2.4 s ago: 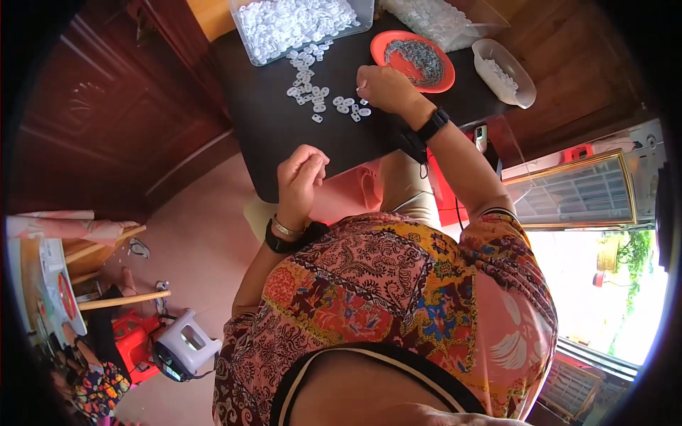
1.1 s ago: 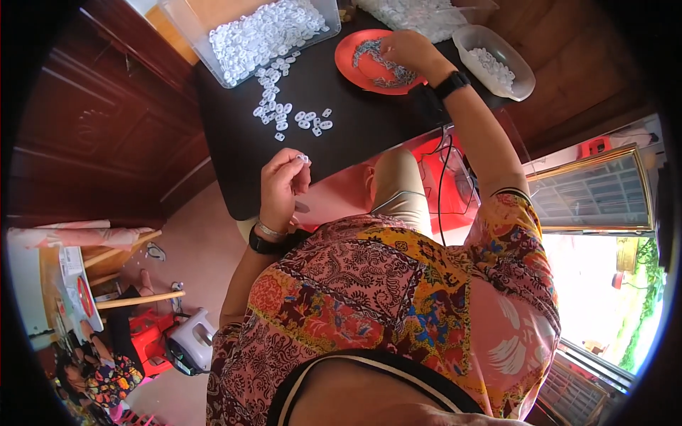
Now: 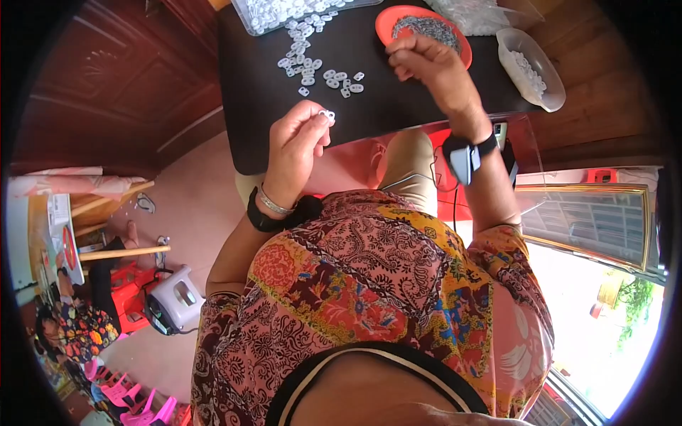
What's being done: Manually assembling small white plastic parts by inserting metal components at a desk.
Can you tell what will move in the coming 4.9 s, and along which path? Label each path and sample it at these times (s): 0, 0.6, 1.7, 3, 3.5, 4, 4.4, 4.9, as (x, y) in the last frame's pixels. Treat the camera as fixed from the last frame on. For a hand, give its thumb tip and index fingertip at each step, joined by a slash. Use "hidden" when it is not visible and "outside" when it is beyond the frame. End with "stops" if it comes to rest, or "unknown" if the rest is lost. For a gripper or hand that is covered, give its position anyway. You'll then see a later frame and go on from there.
small white plastic two-hole piece: (328, 116) (322, 129) (286, 118) (290, 120) (306, 114) (310, 119) (298, 121) (295, 128)
small metal spring: hidden hidden (286, 112) (290, 113) (306, 106) (309, 112) (303, 116) (295, 121)
white oval plastic shell: hidden hidden hidden hidden (320, 80) (316, 97) (299, 109) (300, 111)
left hand: (324, 115)/(331, 127) (319, 132)/(317, 144) (284, 120)/(290, 131) (287, 121)/(293, 133) (302, 116)/(306, 129) (304, 119)/(312, 132) (292, 121)/(300, 134) (289, 129)/(296, 144)
right hand: (399, 55)/(390, 52) (328, 112)/(323, 119) (357, 57)/(354, 50) (320, 58)/(324, 52) (325, 73)/(317, 74) (321, 91)/(309, 89) (309, 105)/(306, 101) (312, 111)/(304, 104)

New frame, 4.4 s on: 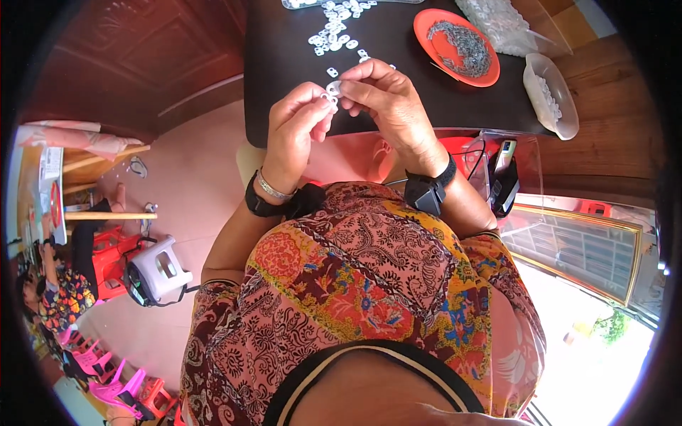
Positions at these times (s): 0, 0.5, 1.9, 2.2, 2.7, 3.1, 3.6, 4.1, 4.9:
small white plastic two-hole piece: (331, 100) (327, 106) hidden hidden (359, 114) (358, 119) hidden hidden hidden
white oval plastic shell: (335, 88) (335, 91) (344, 105) (357, 109) (362, 109) (359, 116) hidden hidden hidden
left hand: (326, 99)/(331, 114) (321, 106)/(325, 123) (339, 110)/(343, 125) (348, 108)/(354, 122) (349, 103)/(353, 124) (348, 105)/(349, 128) (338, 109)/(338, 132) (291, 105)/(302, 116) (293, 107)/(304, 116)
right hand: (346, 86)/(343, 82) (349, 93)/(340, 84) (347, 126)/(346, 102) (357, 127)/(358, 107) (356, 127)/(361, 102) (354, 132)/(359, 107) (347, 130)/(348, 114) (474, 12)/outside (593, 308)/(589, 287)

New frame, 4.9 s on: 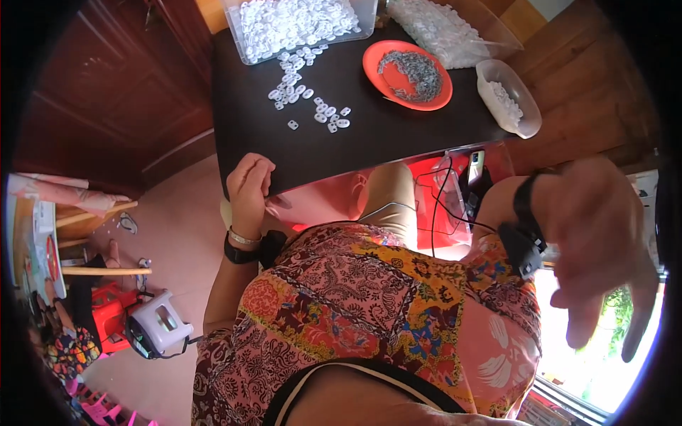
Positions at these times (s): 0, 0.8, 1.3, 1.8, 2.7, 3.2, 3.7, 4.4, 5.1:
small white plastic two-hole piece: (292, 125) (292, 125) (292, 125) (295, 135) (302, 158) (305, 155) (305, 158) (304, 163) (304, 169)
left hand: (261, 162)/(272, 170) (252, 169)/(261, 176) (265, 163)/(274, 171) (264, 163)/(276, 169) (302, 157)/(307, 170) (302, 155)/(307, 166) (303, 157)/(308, 168) (305, 163)/(305, 175) (302, 168)/(301, 179)
right hand: (568, 302)/(554, 285) (589, 143)/(587, 130) (302, 124)/(301, 114) (294, 127)/(297, 123) (312, 157)/(308, 153) (391, 74)/(392, 70) (392, 77)/(389, 76) (350, 120)/(344, 124) (310, 156)/(307, 161)

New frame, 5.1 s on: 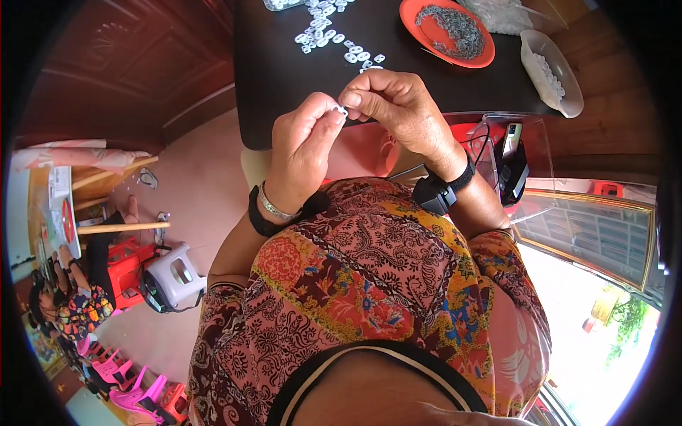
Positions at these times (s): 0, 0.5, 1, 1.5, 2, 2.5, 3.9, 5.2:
small white plastic two-hole piece: (341, 111) (342, 115) (328, 104) (337, 111) (318, 98) (302, 87) (329, 97) (332, 107)
small metal spring: hidden hidden (331, 97) (321, 90) (312, 85) (304, 80) (331, 87) (337, 100)
white oval plastic shell: hidden hidden hidden hidden hidden hidden (344, 76) (346, 90)
left hand: (339, 111)/(336, 123) (338, 114)/(332, 128) (325, 102)/(331, 118) (333, 114)/(335, 127) (331, 111)/(332, 129) (297, 86)/(307, 97) (318, 92)/(330, 105) (330, 108)/(331, 123)
right hand: (349, 98)/(344, 104) (347, 108)/(349, 108) (353, 84)/(340, 82) (341, 101)/(340, 107) (340, 103)/(343, 106) (406, 47)/(405, 42) (351, 71)/(341, 67) (359, 93)/(351, 84)

